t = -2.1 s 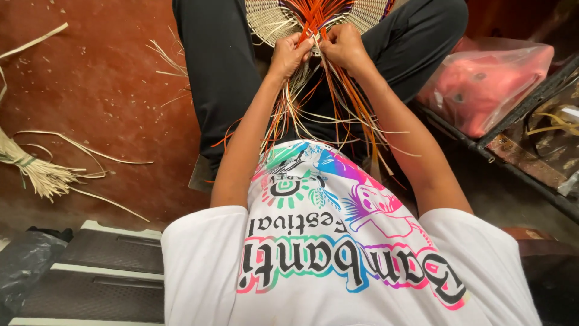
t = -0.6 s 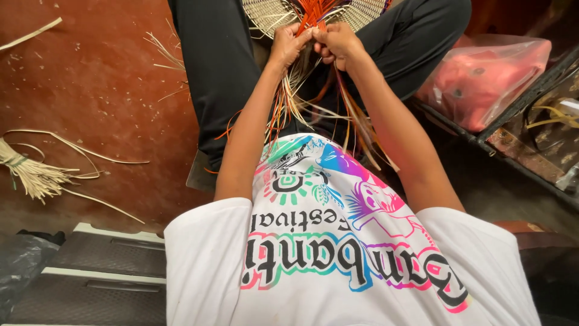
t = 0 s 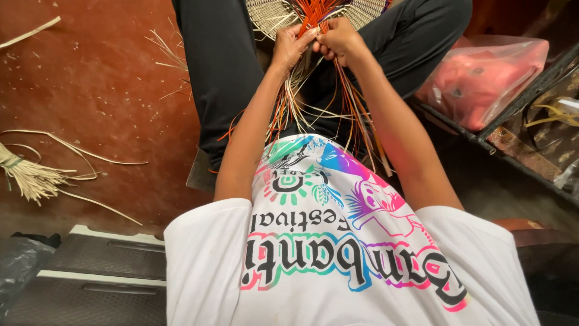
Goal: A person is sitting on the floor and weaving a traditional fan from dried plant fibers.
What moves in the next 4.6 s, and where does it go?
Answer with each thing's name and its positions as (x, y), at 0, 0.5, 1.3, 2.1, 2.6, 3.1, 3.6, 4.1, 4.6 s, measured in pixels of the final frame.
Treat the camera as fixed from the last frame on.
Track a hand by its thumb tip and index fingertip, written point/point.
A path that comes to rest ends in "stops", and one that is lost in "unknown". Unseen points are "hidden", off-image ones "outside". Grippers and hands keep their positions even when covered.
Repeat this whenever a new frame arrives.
round orange and cream woven fan: (315, 5) (314, 7) outside outside outside outside outside outside outside
left hand: (316, 32)/(316, 34) (294, 41)/(292, 52) (301, 35)/(303, 49) (232, 59)/(229, 66) (295, 13)/(285, 29) (288, 24)/(287, 28) (282, 22)/(280, 37) (341, 73)/(337, 82) (341, 35)/(350, 20)
right hand: (320, 39)/(315, 32) (313, 35)/(318, 37) (307, 28)/(318, 29) (322, 4)/(314, 40) outside/(306, 22) (301, 2)/(304, 20) (301, 16)/(310, 23) (302, 36)/(305, 27) (325, 45)/(309, 24)

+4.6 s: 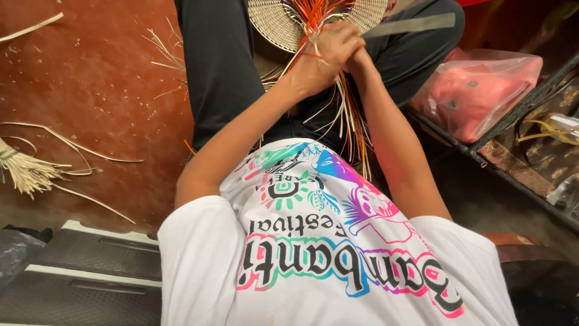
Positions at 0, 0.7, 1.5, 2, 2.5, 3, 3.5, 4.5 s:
round orange and cream woven fan: (317, 6) (318, 7) outside outside outside outside outside outside
left hand: (347, 47)/(357, 33) (310, 65)/(287, 42) (309, 39)/(295, 30) (298, 30)/(293, 32) (263, 73)/(255, 69) (316, 49)/(300, 16) (310, 22)/(304, 21) (312, 56)/(306, 58)
right hand: (330, 56)/(316, 35) (320, 43)/(316, 45) (324, 24)/(321, 28) (325, 27)/(319, 30) (327, 26)/(324, 25) (326, 26)/(324, 27) (323, 31)/(323, 31) (329, 38)/(326, 44)

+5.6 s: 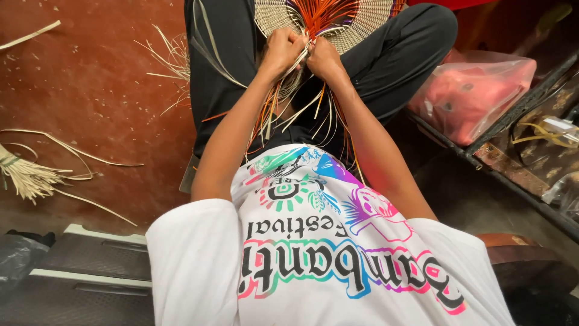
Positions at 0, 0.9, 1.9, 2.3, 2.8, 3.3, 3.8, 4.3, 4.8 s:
round orange and cream woven fan: (323, 8) (320, 7) (325, 9) (318, 16) (321, 11) (319, 8) (322, 7) (318, 8) outside
left hand: (299, 41)/(294, 50) (305, 51)/(304, 56) (304, 51)/(301, 59) (305, 38)/(306, 39) (309, 46)/(312, 47) (309, 50)/(311, 49) (311, 46)/(309, 53) (311, 39)/(310, 49) (308, 35)/(307, 45)
right hand: (312, 51)/(316, 51) (316, 48)/(319, 49) (313, 58)/(321, 39) (306, 45)/(323, 24) (324, 71)/(330, 52) (317, 56)/(315, 51) (324, 56)/(330, 59) (318, 43)/(323, 35) (321, 41)/(334, 50)

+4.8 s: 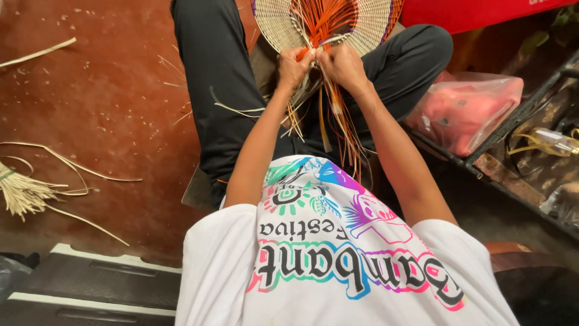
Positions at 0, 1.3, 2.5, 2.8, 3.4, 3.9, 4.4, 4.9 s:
right hand: (323, 55)/(336, 64) (318, 47)/(322, 45) (331, 135)/(317, 134) (332, 49)/(342, 50) (343, 123)/(346, 127) (337, 44)/(342, 45) (326, 47)/(330, 49) (323, 69)/(318, 77)

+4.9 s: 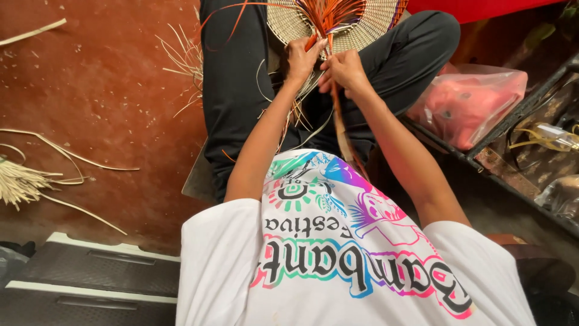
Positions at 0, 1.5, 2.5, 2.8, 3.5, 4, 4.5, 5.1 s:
round orange and cream woven fan: (330, 8) (335, 17) (335, 14) (334, 14) outside outside outside (335, 6)
left hand: (324, 42)/(317, 52) (323, 58)/(326, 53) (321, 55)/(322, 60) (321, 50)/(322, 59) (323, 52)/(319, 59) (325, 58)/(320, 65) (319, 56)/(314, 65) (315, 56)/(312, 53)
right hand: (331, 62)/(326, 71) (337, 62)/(338, 57) (333, 58)/(335, 58) (339, 65)/(347, 63) (324, 59)/(328, 63) (354, 166)/(360, 165) (322, 52)/(322, 59) (323, 77)/(328, 55)

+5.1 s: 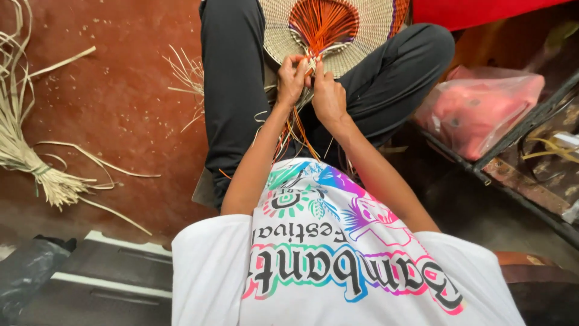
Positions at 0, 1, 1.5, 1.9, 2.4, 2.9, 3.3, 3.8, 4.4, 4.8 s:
round orange and cream woven fan: (325, 14) (324, 11) (331, 4) (328, 9) (330, 6) (346, 6) (344, 19) (341, 30) (339, 13) (341, 21)
left hand: (309, 63)/(306, 62) (313, 67)/(308, 61) (315, 70)/(312, 62) (313, 73)/(309, 65) (314, 75)/(312, 68) (324, 74)/(322, 67) (320, 73)/(319, 74) (321, 69)/(319, 74) stops
right hand: (319, 83)/(322, 62) (323, 82)/(322, 71) (325, 87)/(328, 78) (320, 142)/(323, 111) (320, 66)/(323, 67) (326, 71)/(325, 68) (323, 78)/(321, 78) (322, 76)/(323, 72) (317, 80)/(327, 74) (329, 72)/(331, 71)

